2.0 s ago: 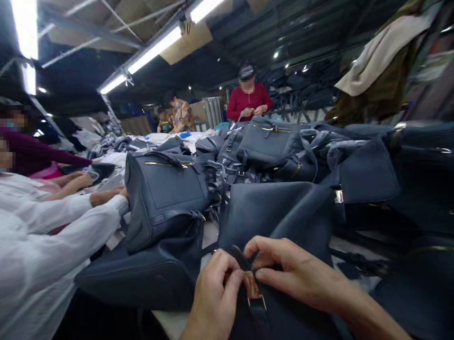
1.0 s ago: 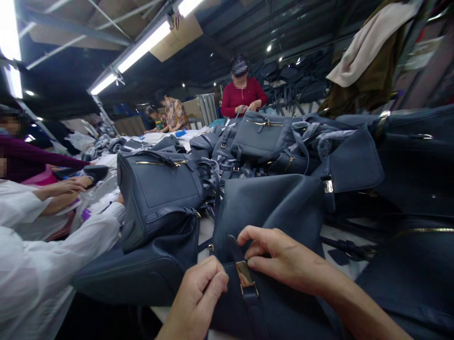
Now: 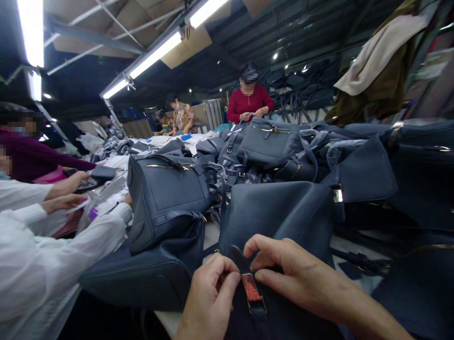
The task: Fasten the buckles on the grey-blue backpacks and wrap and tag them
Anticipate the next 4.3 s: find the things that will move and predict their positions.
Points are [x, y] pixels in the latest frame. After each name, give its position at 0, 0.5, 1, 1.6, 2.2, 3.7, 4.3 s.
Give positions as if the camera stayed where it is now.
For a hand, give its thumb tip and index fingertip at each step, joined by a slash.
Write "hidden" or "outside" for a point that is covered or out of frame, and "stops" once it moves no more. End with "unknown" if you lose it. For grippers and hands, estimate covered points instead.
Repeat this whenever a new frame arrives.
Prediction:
left hand: [234, 272]/[237, 288] [236, 271]/[240, 286] [233, 276]/[236, 294] [238, 269]/[237, 288] [233, 269]/[232, 286] [233, 260]/[235, 263] [239, 276]/[239, 281]
right hand: [260, 275]/[249, 267] [259, 273]/[247, 268] [263, 271]/[247, 262] [261, 274]/[246, 268] [261, 273]/[246, 264] [270, 271]/[260, 248] [271, 284]/[253, 264]

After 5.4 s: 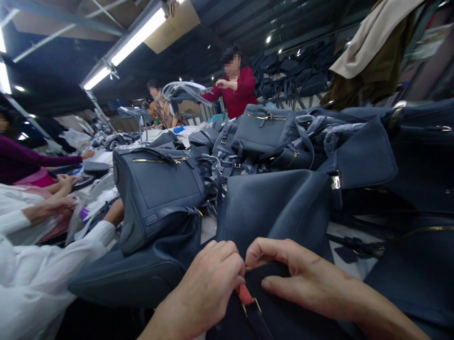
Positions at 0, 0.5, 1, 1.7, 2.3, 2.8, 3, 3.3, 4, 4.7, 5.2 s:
grey-blue backpack with gold buckle: [275, 260] [273, 258] [275, 261] [274, 262] [274, 261] [275, 261] [276, 263] [277, 267] [276, 260] [276, 245] [278, 232]
left hand: [236, 272]/[240, 285] [231, 277]/[233, 294] [239, 283]/[246, 291] [236, 276]/[241, 291] [238, 277]/[238, 290] [234, 274]/[237, 288] [234, 276]/[238, 286] [235, 284]/[240, 290] [226, 292]/[226, 300] [256, 218]/[245, 239] [275, 223]/[256, 225]
right hand: [270, 286]/[250, 278] [271, 282]/[254, 268] [271, 283]/[251, 271] [271, 284]/[250, 275] [271, 287]/[251, 276] [272, 287]/[252, 277] [271, 287]/[250, 281] [270, 292]/[248, 285] [267, 272]/[261, 257] [277, 240]/[279, 228] [280, 234]/[275, 217]

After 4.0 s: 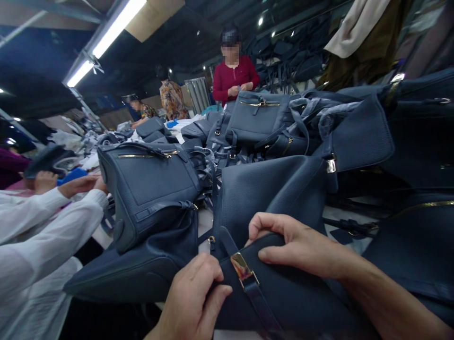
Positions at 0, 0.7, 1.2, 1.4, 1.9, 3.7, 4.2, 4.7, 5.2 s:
grey-blue backpack with gold buckle: [272, 247] [272, 232] [274, 219] [272, 222] [273, 229] hidden hidden [280, 234] [271, 245]
left hand: [222, 282]/[223, 290] [251, 207]/[241, 229] [270, 210]/[252, 214] [277, 228]/[259, 223] [260, 238]/[257, 231] unknown
right hand: [263, 260]/[257, 246] [271, 228]/[274, 215] [274, 222]/[270, 205] [274, 227]/[267, 209] [275, 236]/[264, 219] unknown

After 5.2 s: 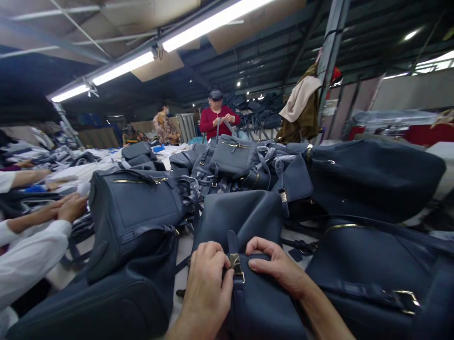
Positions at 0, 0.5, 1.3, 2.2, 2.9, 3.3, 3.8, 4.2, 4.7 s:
left hand: [224, 269]/[229, 273] [218, 257]/[225, 267] [224, 265]/[232, 274] [242, 276]/[237, 269] [234, 265]/[225, 268] [225, 250]/[226, 262] [226, 248]/[230, 262] [226, 244]/[230, 259] [230, 248]/[232, 262]
right hand: [247, 264]/[251, 256] [249, 263]/[252, 256] [249, 264]/[252, 256] [251, 271]/[255, 268] [251, 273]/[254, 269] [252, 272]/[256, 267] [251, 269]/[256, 265] [250, 267]/[255, 263] [247, 272]/[250, 267]

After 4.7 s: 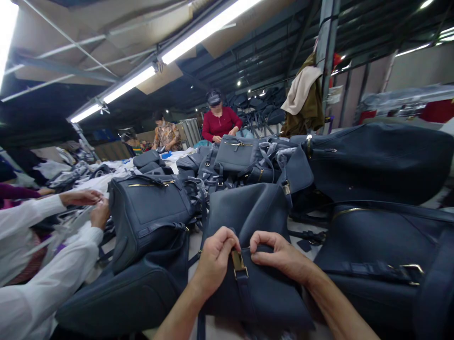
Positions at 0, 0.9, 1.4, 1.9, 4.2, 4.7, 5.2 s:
grey-blue backpack with gold buckle: [250, 250] [247, 250] [243, 259] [240, 268] hidden hidden hidden
left hand: [234, 239]/[237, 253] outside unknown
right hand: [252, 260]/[254, 256] [254, 257]/[260, 253] [279, 243]/[261, 252] [276, 287]/[281, 296] unknown

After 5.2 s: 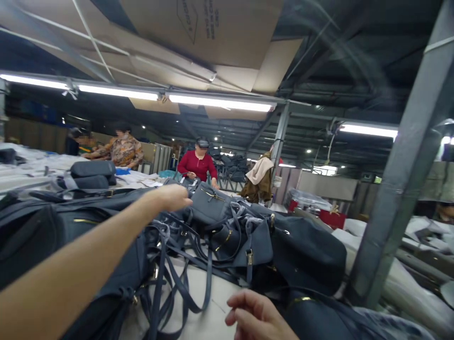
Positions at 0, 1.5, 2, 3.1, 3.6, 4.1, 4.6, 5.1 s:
grey-blue backpack with gold buckle: [333, 319] outside outside [252, 334] [242, 316] [242, 293] [237, 292] [238, 291]
left hand: [195, 204]/[189, 208] [236, 293]/[238, 295] [248, 339]/[234, 293] [212, 272]/[211, 261] [240, 332]/[251, 300] [228, 313]/[228, 264] [227, 296]/[232, 293] [235, 286]/[239, 294]
right hand: [230, 317]/[229, 310] [312, 255]/[310, 251] [249, 238]/[248, 229] [301, 299]/[303, 333] [245, 311]/[231, 300] unknown

